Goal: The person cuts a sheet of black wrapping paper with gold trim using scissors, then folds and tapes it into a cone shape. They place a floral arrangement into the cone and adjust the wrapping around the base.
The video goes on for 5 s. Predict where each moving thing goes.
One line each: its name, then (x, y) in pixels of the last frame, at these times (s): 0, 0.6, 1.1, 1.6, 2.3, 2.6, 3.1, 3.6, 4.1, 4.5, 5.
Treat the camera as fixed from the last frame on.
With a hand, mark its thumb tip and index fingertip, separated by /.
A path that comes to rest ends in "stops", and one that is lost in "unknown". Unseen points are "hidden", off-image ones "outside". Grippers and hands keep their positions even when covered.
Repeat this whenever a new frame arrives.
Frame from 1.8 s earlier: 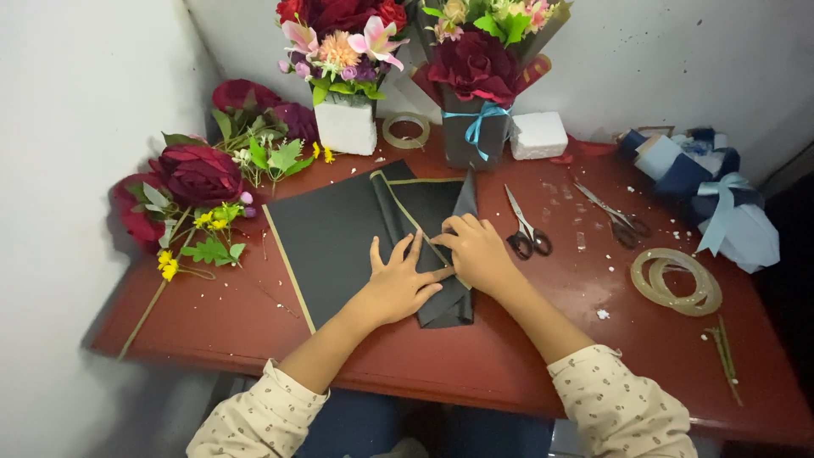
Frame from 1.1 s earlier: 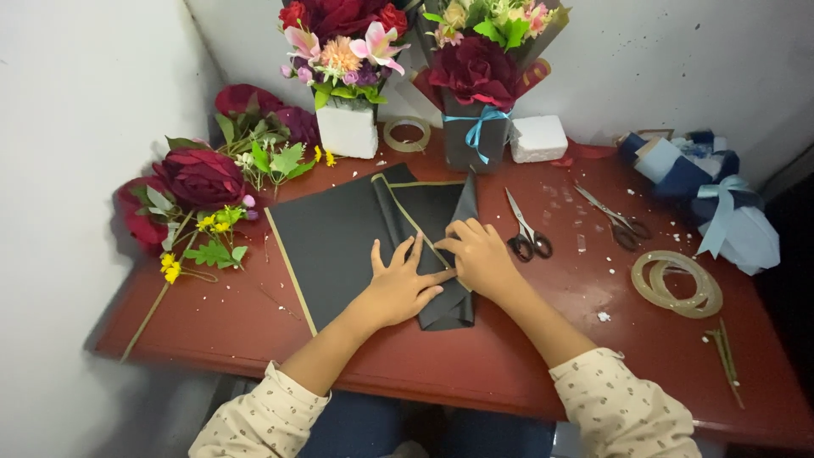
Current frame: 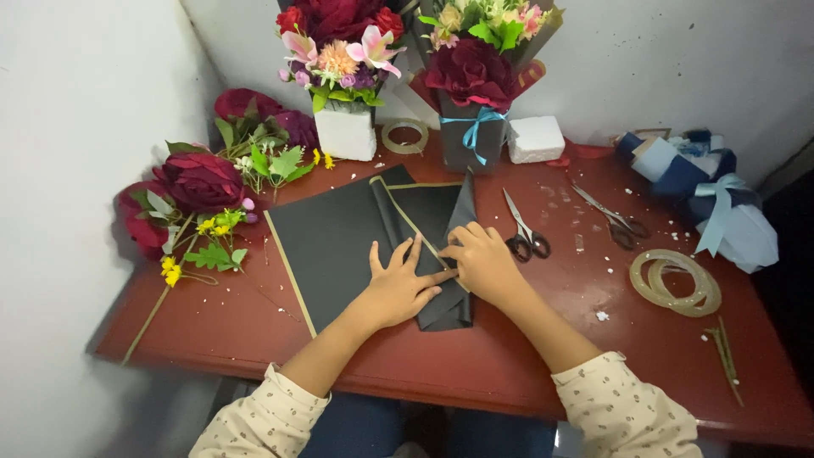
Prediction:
folded black wrapping paper cone with gold trim: (429, 235) (428, 236) (427, 236) (427, 235) (428, 236) (429, 235) (429, 236) (428, 240) (430, 239) (428, 214) (429, 204)
left hand: (441, 288)/(447, 277) (441, 288)/(447, 276) (440, 288)/(446, 278) (439, 288)/(447, 277) (439, 287)/(446, 277) (441, 287)/(447, 276) (441, 288)/(446, 279) (435, 286)/(443, 246) (412, 247)/(388, 222) (429, 240)/(399, 226) (427, 250)/(418, 239)
right hand: (457, 256)/(447, 257) (465, 258)/(456, 263) (450, 260)/(448, 258) (445, 261)/(446, 259) (452, 266)/(452, 265) (447, 261)/(443, 256) (451, 265)/(446, 260) (461, 252)/(476, 254) (461, 245)/(476, 234) (459, 234)/(474, 213) (464, 228)/(466, 215)

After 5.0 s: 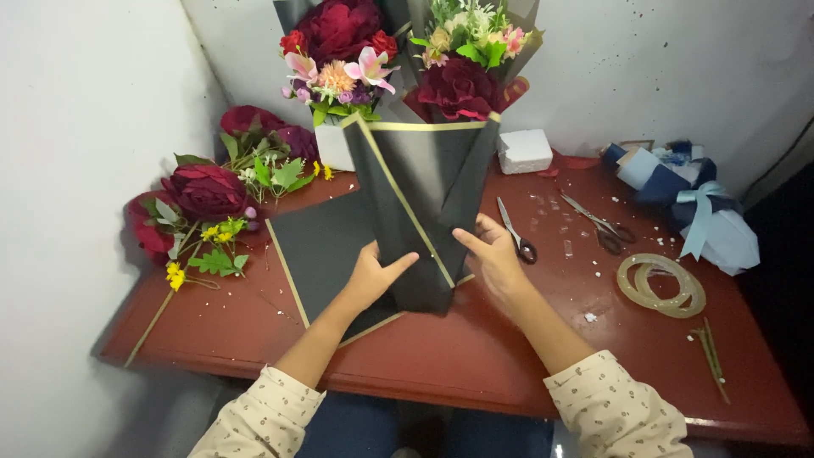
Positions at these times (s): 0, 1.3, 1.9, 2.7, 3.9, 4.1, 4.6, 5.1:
folded black wrapping paper cone with gold trim: (421, 210) (266, 154) (243, 157) (236, 158) (294, 171) (306, 180) (333, 189) (330, 184)
flower arrangement with pink lilies on white foam base: (338, 74) (338, 74) (337, 66) (324, 55) (412, 134) (417, 136) stops
left hand: (419, 253)/(411, 243) (289, 207)/(276, 207) (273, 203)/(263, 202) (270, 205)/(266, 208) (355, 204)/(337, 189) (359, 209)/(349, 189) (404, 237)/(379, 198) (422, 251)/(387, 207)
right hand: (454, 232)/(456, 220) (353, 169)/(375, 144) (335, 152)/(373, 122) (331, 146)/(356, 116) (408, 243)/(417, 194) (416, 241)/(425, 194) (419, 238)/(426, 194) (423, 245)/(426, 194)

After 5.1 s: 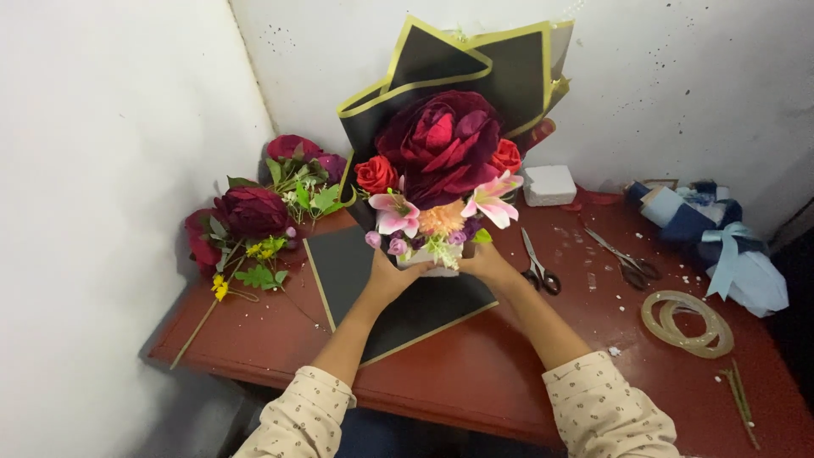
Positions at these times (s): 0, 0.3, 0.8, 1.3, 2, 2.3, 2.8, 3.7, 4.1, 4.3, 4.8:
folded black wrapping paper cone with gold trim: (357, 204) (362, 207) (354, 205) (356, 207) (347, 209) (353, 208) (353, 206) (353, 205) (358, 191) stops
flower arrangement with pink lilies on white foam base: (440, 163) (444, 165) (437, 162) (441, 164) (430, 162) (427, 157) (426, 153) (425, 150) (439, 143) stops
left hand: (439, 270)/(408, 228) (438, 268)/(410, 227) (437, 264)/(404, 221) (436, 272)/(403, 229) (435, 268)/(407, 228) (433, 269)/(404, 229) (434, 273)/(397, 226) (433, 273)/(399, 227) (423, 254)/(412, 224) (401, 237)/(402, 219) (388, 233)/(391, 233)
right hand: (439, 265)/(445, 217) (441, 272)/(444, 225) (437, 269)/(442, 220) (439, 271)/(445, 227) (451, 267)/(452, 231) (438, 270)/(443, 225) (436, 268)/(445, 218) (437, 260)/(449, 212) (443, 256)/(460, 208) stops

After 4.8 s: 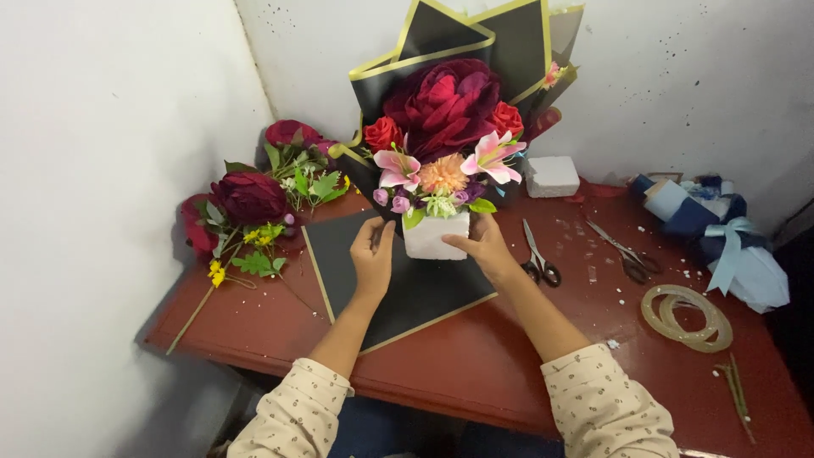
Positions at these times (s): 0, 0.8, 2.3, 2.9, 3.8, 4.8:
flower arrangement with pink lilies on white foam base: (444, 132) (450, 134) (451, 137) (463, 132) (467, 131) (460, 133)
left hand: (390, 223)/(393, 223) (400, 224)/(397, 231) stops

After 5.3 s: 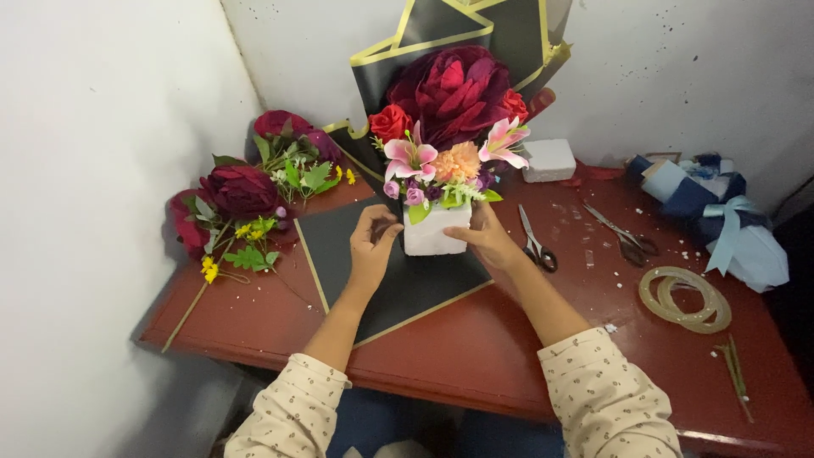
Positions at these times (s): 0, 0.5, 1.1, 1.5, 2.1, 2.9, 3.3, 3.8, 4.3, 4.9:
folded black wrapping paper cone with gold trim: (362, 160) (356, 167) (365, 172) (351, 165) (357, 163) (326, 154) (323, 150) (333, 160) (326, 164) (340, 160)
flower arrangement with pink lilies on white foam base: (450, 122) (448, 123) (442, 125) (441, 126) (441, 128) (405, 116) (401, 115) (416, 111) (408, 117) (417, 112)
left hand: (401, 221)/(392, 218) (395, 223)/(383, 200) (385, 223)/(388, 195) (387, 223)/(363, 192) (389, 222)/(379, 190) (366, 220)/(355, 191) (360, 215)/(345, 187) (374, 213)/(368, 218) (371, 216)/(374, 216) (384, 220)/(382, 226)
right hand: (445, 241)/(465, 183) (442, 238)/(464, 181) (436, 242)/(456, 186) (438, 245)/(458, 189) (439, 243)/(457, 190) (421, 231)/(435, 178) (411, 226)/(428, 173) (423, 218)/(440, 168) (418, 225)/(434, 171) (421, 223)/(440, 167)

